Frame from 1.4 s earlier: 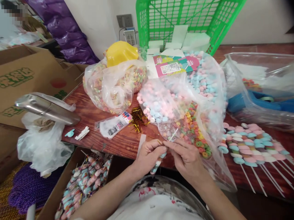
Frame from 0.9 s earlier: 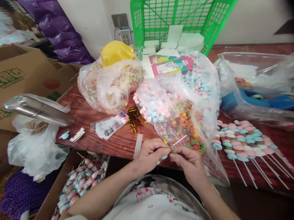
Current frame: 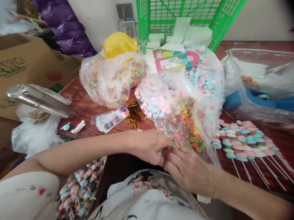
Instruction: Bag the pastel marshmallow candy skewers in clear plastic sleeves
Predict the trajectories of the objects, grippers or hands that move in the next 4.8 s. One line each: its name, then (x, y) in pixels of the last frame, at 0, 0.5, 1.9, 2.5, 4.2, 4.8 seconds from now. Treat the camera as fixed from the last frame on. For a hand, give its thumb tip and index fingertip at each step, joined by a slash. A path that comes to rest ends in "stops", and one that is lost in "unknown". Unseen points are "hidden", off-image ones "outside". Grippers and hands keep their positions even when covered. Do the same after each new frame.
bagged marshmallow skewer: (160, 153) (173, 121) (85, 176) hidden hidden hidden
pastel marshmallow skewer: hidden hidden hidden hidden (198, 150) (159, 142)
left hand: (165, 164)/(168, 164) (164, 123)/(166, 119) (85, 177)/(91, 172) unknown
right hand: (170, 165)/(167, 166) (172, 133)/(173, 139) (118, 166)/(113, 161) (228, 169)/(223, 163) (223, 169)/(219, 165) (180, 151)/(174, 148)

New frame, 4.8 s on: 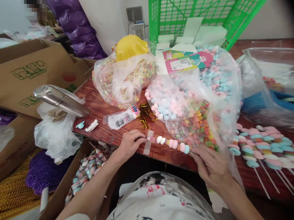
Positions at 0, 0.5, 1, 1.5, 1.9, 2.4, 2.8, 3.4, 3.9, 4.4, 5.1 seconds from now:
pastel marshmallow skewer: (173, 144) (171, 146) (171, 149) (175, 153) (181, 152) (185, 155) (187, 157) (190, 152) (184, 148) (183, 152) (181, 150)
clear printed plastic sleeve: (146, 140) (148, 141) (153, 145) (163, 152) (170, 151) (178, 154) (177, 153) (175, 149) (170, 144) (181, 152) (181, 150)
left hand: (147, 138)/(146, 140) (147, 140)/(147, 142) (154, 146)/(158, 138) (176, 167)/(166, 153) (186, 172)/(176, 155) (197, 181)/(184, 162) (191, 167)/(183, 156) (176, 173)/(189, 144) (180, 154)/(173, 149) (193, 165)/(183, 158) (191, 155)/(192, 155)
right hand: (196, 155)/(190, 151) (197, 157)/(187, 153) (197, 159)/(189, 157) (207, 162)/(196, 159) (216, 158)/(204, 157) (215, 160)/(208, 164) (223, 167)/(212, 170) (228, 161)/(212, 159) (216, 153)/(207, 152) (199, 155)/(190, 156) (209, 145)/(197, 147)

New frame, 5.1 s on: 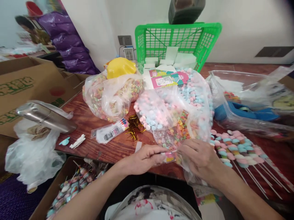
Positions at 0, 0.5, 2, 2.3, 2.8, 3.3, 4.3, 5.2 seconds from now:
pastel marshmallow skewer: (163, 158) (155, 161) (148, 168) (118, 151) (130, 164) (153, 165) (159, 165) (153, 180)
clear printed plastic sleeve: (163, 158) (155, 161) (148, 168) (118, 151) (130, 164) (153, 165) (159, 165) (153, 180)
left hand: (170, 161)/(173, 162) (160, 149)/(163, 149) (155, 173)/(150, 180) (124, 143)/(125, 150) (136, 155)/(141, 157) (156, 155)/(159, 156) (164, 157)/(162, 169) (170, 198)/(170, 193)
right hand: (184, 150)/(176, 153) (164, 154)/(162, 157) (158, 163)/(158, 173) (154, 141)/(152, 143) (154, 151)/(150, 153) unknown

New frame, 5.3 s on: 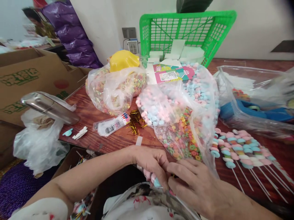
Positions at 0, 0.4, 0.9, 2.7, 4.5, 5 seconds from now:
pastel marshmallow skewer: (151, 176) (147, 142) (146, 163) hidden hidden hidden
clear printed plastic sleeve: (151, 176) (147, 142) (146, 163) hidden hidden hidden
pastel marshmallow skewer: hidden hidden hidden hidden (223, 128) (221, 135)
left hand: (166, 197)/(166, 187) (156, 150)/(164, 146) (139, 137)/(142, 138) (119, 124)/(119, 126) unknown
right hand: (176, 186)/(166, 181) (168, 150)/(163, 149) (153, 151)/(156, 159) (213, 161)/(213, 163) unknown

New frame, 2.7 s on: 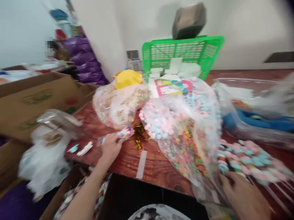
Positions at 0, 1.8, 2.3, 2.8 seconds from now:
pastel marshmallow skewer: hidden (228, 138) (226, 146) (222, 162)

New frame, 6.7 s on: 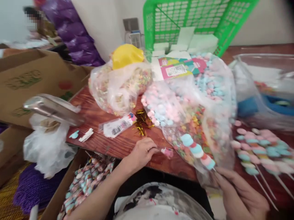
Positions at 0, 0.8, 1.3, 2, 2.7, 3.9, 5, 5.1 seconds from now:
pastel marshmallow skewer: (198, 151) (188, 164) (188, 168) (184, 165) (182, 158) (185, 168) (183, 159) (183, 168)
clear printed plastic sleeve: (164, 152) (164, 152) (164, 154) (168, 159) (171, 157) (180, 166) (183, 159) (183, 168)
left hand: (156, 147)/(156, 151) (161, 149)/(162, 154) (159, 151)/(162, 154) (168, 164)/(170, 151) (178, 172)/(177, 159) (189, 177)/(183, 171) (186, 150)/(190, 156) (185, 152)/(191, 162)
right hand: (219, 180)/(217, 173) (222, 185)/(210, 176) (225, 191)/(210, 182) (222, 181)/(204, 172) (221, 168)/(203, 165) (212, 178)/(199, 176) (192, 154)/(188, 153) (190, 154)/(186, 152)

